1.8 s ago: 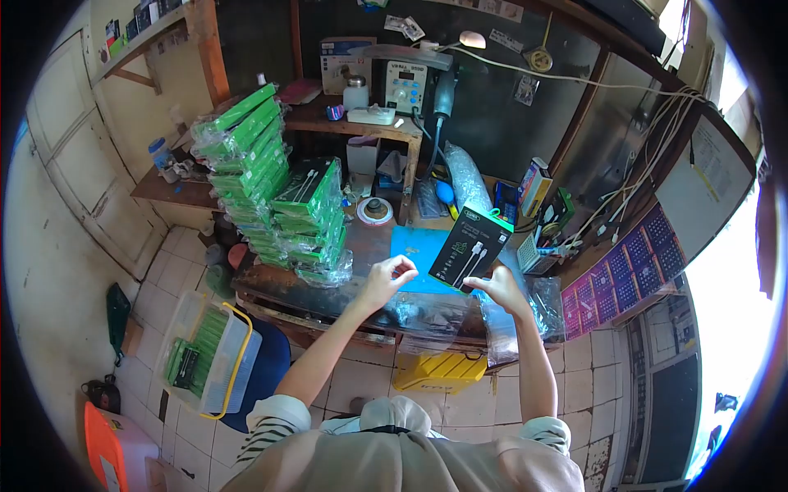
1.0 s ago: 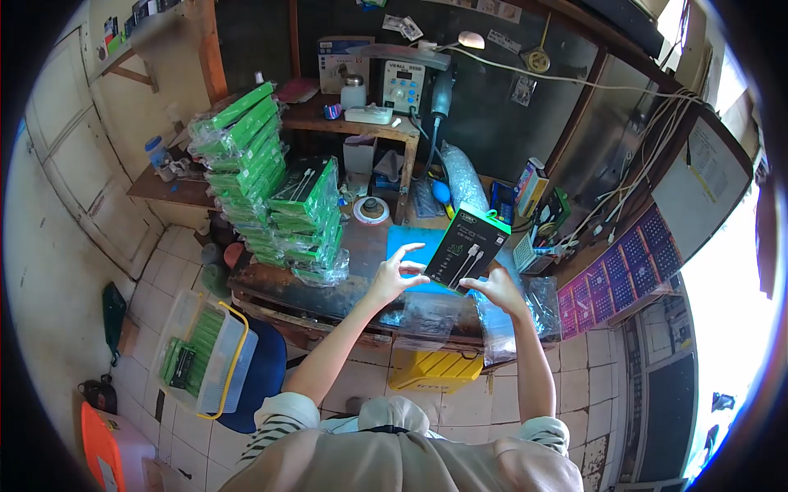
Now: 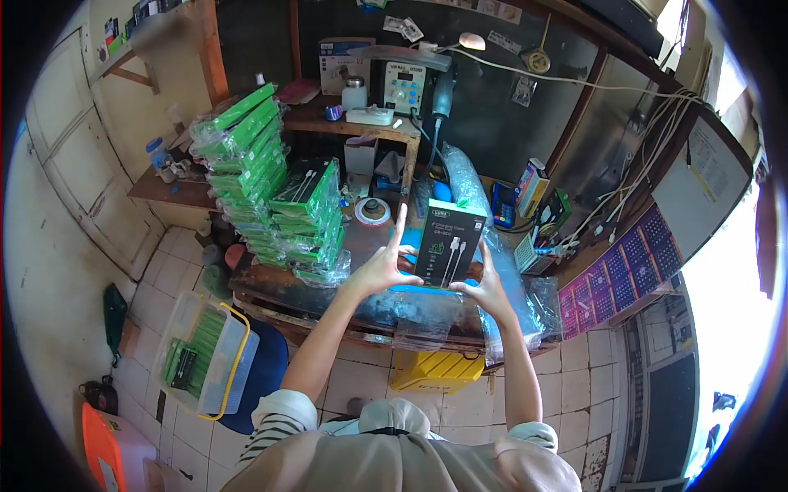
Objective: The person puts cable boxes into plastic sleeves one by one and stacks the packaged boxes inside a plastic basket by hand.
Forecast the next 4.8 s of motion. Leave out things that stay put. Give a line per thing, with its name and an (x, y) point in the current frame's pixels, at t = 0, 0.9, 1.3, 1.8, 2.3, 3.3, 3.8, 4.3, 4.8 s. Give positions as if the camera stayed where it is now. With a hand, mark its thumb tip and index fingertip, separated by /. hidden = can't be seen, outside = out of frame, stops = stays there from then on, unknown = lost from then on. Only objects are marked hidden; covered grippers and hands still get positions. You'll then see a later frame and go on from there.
black and green cable box: (448, 246) (438, 262) (433, 269) (431, 281) (430, 287) (443, 295) (444, 292) (429, 301) (420, 294)
clear plastic sleeve: (426, 315) (425, 312) (427, 303) (429, 298) (430, 298) (447, 264) (437, 265) (428, 271) (428, 250)
left hand: (423, 281)/(402, 207) (422, 279)/(416, 218) (420, 265)/(417, 241) (419, 251)/(411, 250) (411, 246)/(403, 242) (445, 247)/(445, 249) (436, 248)/(430, 235) (427, 249)/(419, 255) (416, 251)/(411, 257)
right hand: (451, 284)/(478, 236) (452, 280)/(470, 230) (450, 267)/(460, 243) (448, 249)/(451, 248) (450, 243)/(452, 246) (487, 223)/(501, 208) (466, 249)/(465, 254) (461, 248)/(459, 253) (469, 228)/(453, 244)

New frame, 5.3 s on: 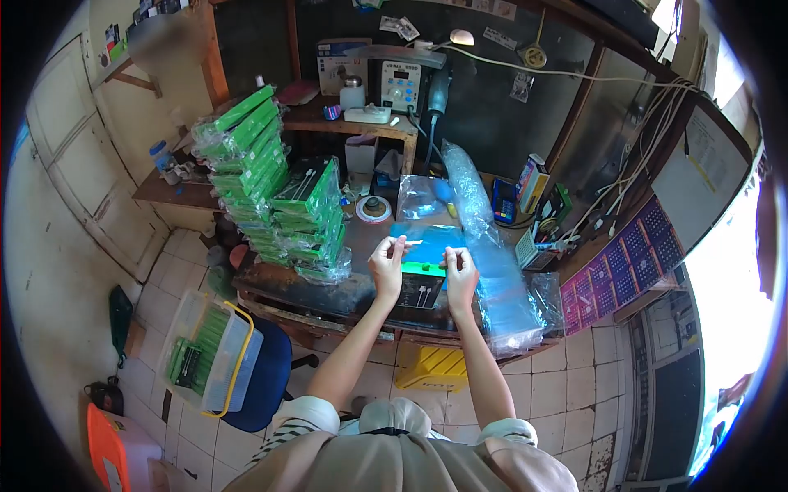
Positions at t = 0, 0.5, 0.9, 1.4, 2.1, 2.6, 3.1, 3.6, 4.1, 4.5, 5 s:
black and green cable box: (421, 285) (419, 286) (415, 284) (419, 283) (269, 321) (172, 363) (181, 367) (192, 365) stops
clear plastic sleeve: (426, 246) (422, 262) (418, 276) (420, 277) (265, 319) (170, 364) (180, 367) (191, 365) stops
left hand: (401, 236)/(405, 246) (414, 248)/(399, 225) (418, 284)/(413, 255) (410, 292)/(396, 278) (263, 335)/(264, 339) (167, 384)/(169, 383) (180, 374)/(187, 376) (187, 381)/(195, 381) (184, 377)/(191, 389) (187, 376)/(194, 387) (219, 289)/(221, 282)
right hand: (449, 248)/(446, 257) (447, 251)/(452, 261) (418, 276)/(422, 250) (428, 296)/(433, 282) (289, 318)/(295, 321) (187, 350)/(175, 338) (190, 356)/(178, 352) (192, 356)/(185, 332) (196, 355)/(190, 338) (206, 349)/(199, 333) (258, 287)/(252, 284)

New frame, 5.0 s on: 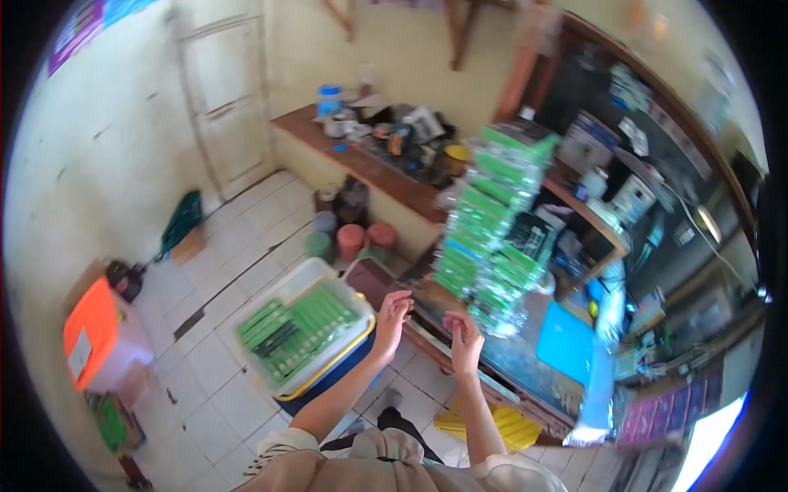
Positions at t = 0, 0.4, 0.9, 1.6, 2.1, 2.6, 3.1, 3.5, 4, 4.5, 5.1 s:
black and green cable box: (532, 239) (526, 242) (536, 241) (577, 265) (576, 353) (581, 375) (571, 349) (580, 360) (580, 362) (562, 343) (551, 348)
crinkled clear plastic wrap: hidden (529, 243) (542, 242) (586, 263) (586, 345) (604, 366) (593, 322) (586, 330) (574, 343) (642, 353) (655, 363)
left hand: (406, 302)/(408, 293) (517, 270)/(508, 247) (531, 275)/(521, 254) (562, 290)/(561, 268) (585, 353)/(581, 330) (583, 377)/(596, 349) (580, 339)/(575, 326) (586, 349)/(573, 331) (566, 345)/(552, 330) (561, 350)/(549, 337) (609, 370)/(613, 334)
right hand: (457, 321)/(451, 315) (545, 269)/(545, 271) (534, 266)/(536, 266) (584, 300)/(592, 286) (579, 378)/(586, 364) (616, 360)/(617, 357) (600, 365)/(594, 355) (589, 384)/(591, 377) (608, 373)/(608, 379) (658, 341)/(655, 342) (675, 370)/(672, 369)

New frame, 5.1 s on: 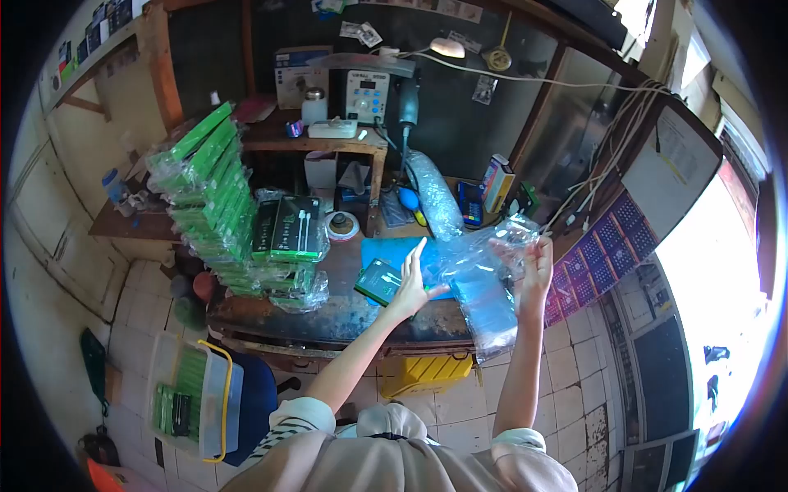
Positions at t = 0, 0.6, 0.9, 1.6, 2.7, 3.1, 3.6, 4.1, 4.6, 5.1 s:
crinkled clear plastic wrap: (490, 250) (438, 279) (441, 291) (464, 259) (443, 218) (442, 209) (445, 211) (452, 213) hidden hidden
left hand: (448, 281)/(424, 242) (422, 294)/(428, 277) (427, 308)/(435, 285) (458, 257)/(453, 245) (449, 221)/(447, 224) (447, 215)/(443, 203) (447, 211)/(444, 201) (455, 213)/(449, 209) (476, 293)/(474, 265) (473, 287)/(465, 262)
right hand: (531, 243)/(526, 242) (440, 296)/(448, 280) (436, 294)/(436, 285) (470, 267)/(472, 255) (441, 230)/(438, 217) (435, 217)/(433, 204) (450, 232)/(445, 216) (459, 242)/(456, 225) (477, 309)/(487, 289) (491, 287)/(491, 282)

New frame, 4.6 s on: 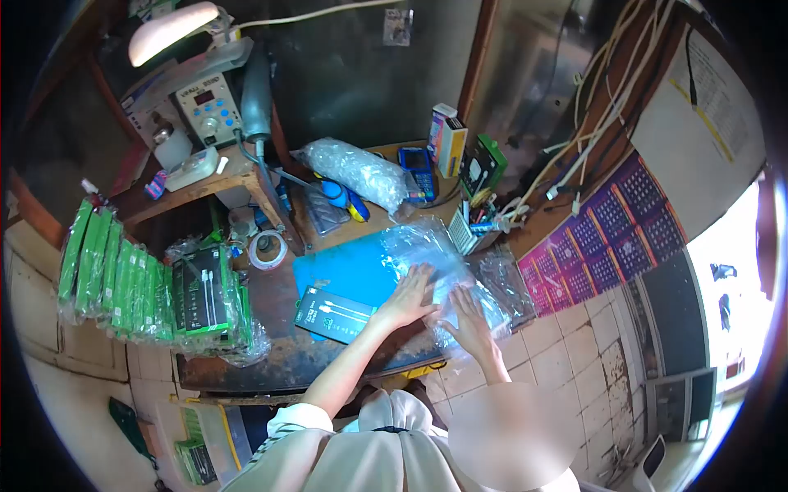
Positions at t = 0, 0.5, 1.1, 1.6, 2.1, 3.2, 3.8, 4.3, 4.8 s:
black and green cable box: (336, 316) (336, 316) (336, 316) (336, 316) (336, 316) (336, 316) (338, 316) (344, 325) (362, 306)
clear plastic sleeve: (443, 280) (443, 280) (439, 287) (425, 284) (317, 289) (312, 328) (312, 319) (301, 300) (295, 277)
left hand: (437, 304)/(429, 267) (431, 298)/(416, 267) (429, 311)/(408, 288) (418, 344)/(418, 335) (305, 349)/(308, 346) (274, 356)/(268, 351) (277, 346)/(270, 349) (271, 336)/(267, 338) (256, 307)/(254, 310)
right hand: (443, 319)/(452, 292) (455, 294)/(454, 285) (459, 286)/(456, 285) (436, 264)/(440, 262) (320, 332)/(327, 288) (328, 360)/(322, 357) (352, 343)/(374, 297) (362, 339)/(372, 304) (388, 306)/(408, 283)

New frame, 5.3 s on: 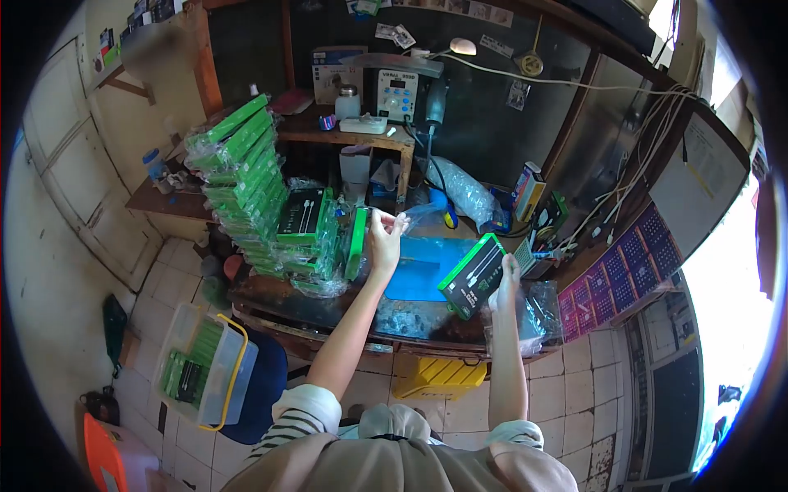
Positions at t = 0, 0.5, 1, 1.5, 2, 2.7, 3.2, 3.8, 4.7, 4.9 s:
black and green cable box: (475, 276) (476, 297) (457, 335) (451, 333) (452, 323) (451, 320) (452, 322) (454, 318) (459, 236) (461, 247)
clear plastic sleeve: (419, 218) (434, 255) (437, 278) (429, 284) (423, 283) (428, 279) (430, 280) (441, 275) (447, 291) (454, 298)
plastic-wrapped black and green cable box: (358, 242) (374, 250) stops
left hand: (404, 213)/(394, 219) (426, 258)/(414, 258) (428, 286)/(417, 285) (427, 294)/(414, 291) (415, 299)/(409, 296) (415, 296)/(412, 294) (420, 298)/(416, 296) (424, 301)/(439, 287) (440, 274)/(429, 224) (442, 282)/(432, 212)
right hand: (508, 256)/(508, 253) (487, 269)/(490, 254) (448, 309)/(462, 268) (441, 306)/(443, 273) (448, 295)/(447, 280) (453, 290)/(454, 277) (453, 290)/(455, 277) (452, 288)/(452, 277) (461, 272)/(480, 232) (467, 283)/(487, 229)

